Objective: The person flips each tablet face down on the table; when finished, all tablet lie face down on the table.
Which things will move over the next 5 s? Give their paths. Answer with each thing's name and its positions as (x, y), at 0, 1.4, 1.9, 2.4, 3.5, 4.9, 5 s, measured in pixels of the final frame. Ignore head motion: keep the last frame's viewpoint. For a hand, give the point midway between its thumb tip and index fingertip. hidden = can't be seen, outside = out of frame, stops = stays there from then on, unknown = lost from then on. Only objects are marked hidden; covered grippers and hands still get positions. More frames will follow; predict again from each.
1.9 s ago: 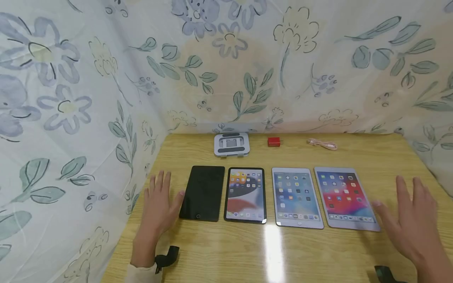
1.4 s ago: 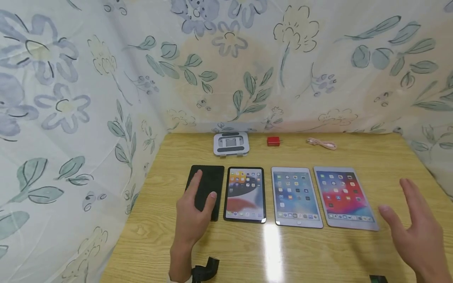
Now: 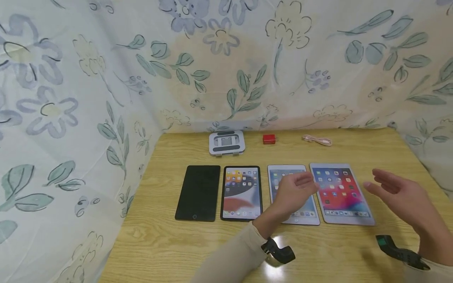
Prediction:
large rose gold tablet: (341, 193) (344, 195) (356, 195) (362, 197) (333, 197) (341, 193) (340, 193)
left hand: (320, 180) (327, 187) (341, 182) (354, 171) (316, 173) unknown
right hand: (375, 175) (368, 185) unknown

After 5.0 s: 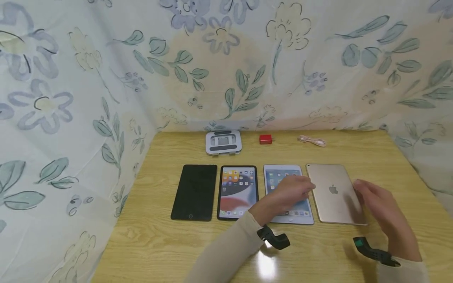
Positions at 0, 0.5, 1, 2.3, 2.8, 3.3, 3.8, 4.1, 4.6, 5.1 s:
gold tablet with white bezel: (287, 193) (287, 193) (287, 193) (291, 194) (306, 190) (295, 187) (281, 186) (280, 192) (284, 192) (288, 192)
left hand: (317, 187) (284, 178) (268, 183) (275, 189) (294, 173) (298, 164) (273, 160) (266, 167) (269, 173) (278, 176)
right hand: (362, 181) (338, 180) (318, 187) (315, 181) (326, 173) (309, 170) (297, 175) (299, 182) (303, 181) (307, 180)

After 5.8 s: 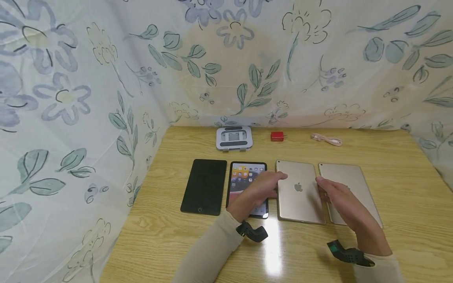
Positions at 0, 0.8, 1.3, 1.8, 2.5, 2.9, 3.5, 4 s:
left hand: (290, 177) (291, 181) (284, 177) (252, 177) (225, 182) (227, 183) (231, 182) (231, 182)

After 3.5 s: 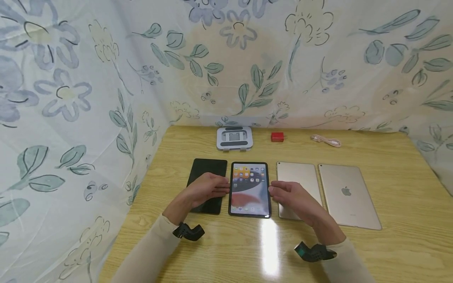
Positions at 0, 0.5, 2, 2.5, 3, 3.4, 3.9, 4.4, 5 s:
gray tablet with thin black bezel: (250, 189) (251, 188) (262, 187) (264, 185) (258, 184) (250, 181) (247, 183) (246, 186) (243, 187)
left hand: (231, 182) (231, 182) (277, 173) (274, 169) (263, 165) (253, 163) (244, 162) (238, 165) (231, 169)
right hand: (271, 188) (273, 183) (283, 172) (279, 168) (265, 165) (258, 165) (264, 177) stops

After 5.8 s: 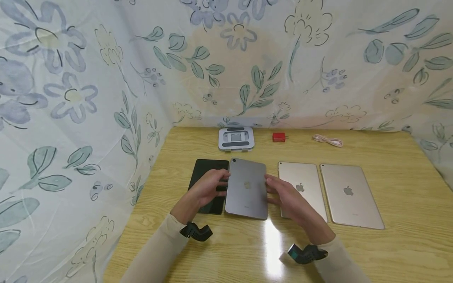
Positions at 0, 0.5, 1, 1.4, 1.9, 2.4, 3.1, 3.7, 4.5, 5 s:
gray tablet with thin black bezel: (247, 188) (251, 189) (254, 189) stops
left hand: (232, 176) (237, 178) (242, 179) (244, 178) (241, 179) (220, 175) (189, 173) (186, 176) (189, 177) (199, 177)
right hand: (268, 179) (271, 178) (273, 180) (273, 180) (272, 181) (265, 174) (238, 175) (230, 180) (230, 178) (233, 172)

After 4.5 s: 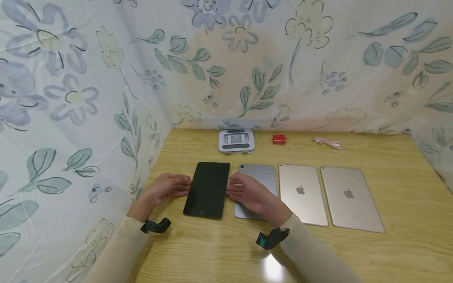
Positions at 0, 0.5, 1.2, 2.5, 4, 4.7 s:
dark gray tablet with black screen: (208, 189) (215, 187) (220, 187) (216, 184) (211, 185) (213, 188)
left hand: (189, 180) (200, 179) (234, 173) (214, 163) (198, 168) (201, 177)
right hand: (231, 180) (234, 174) (240, 170) (219, 164) (225, 177) (225, 179)

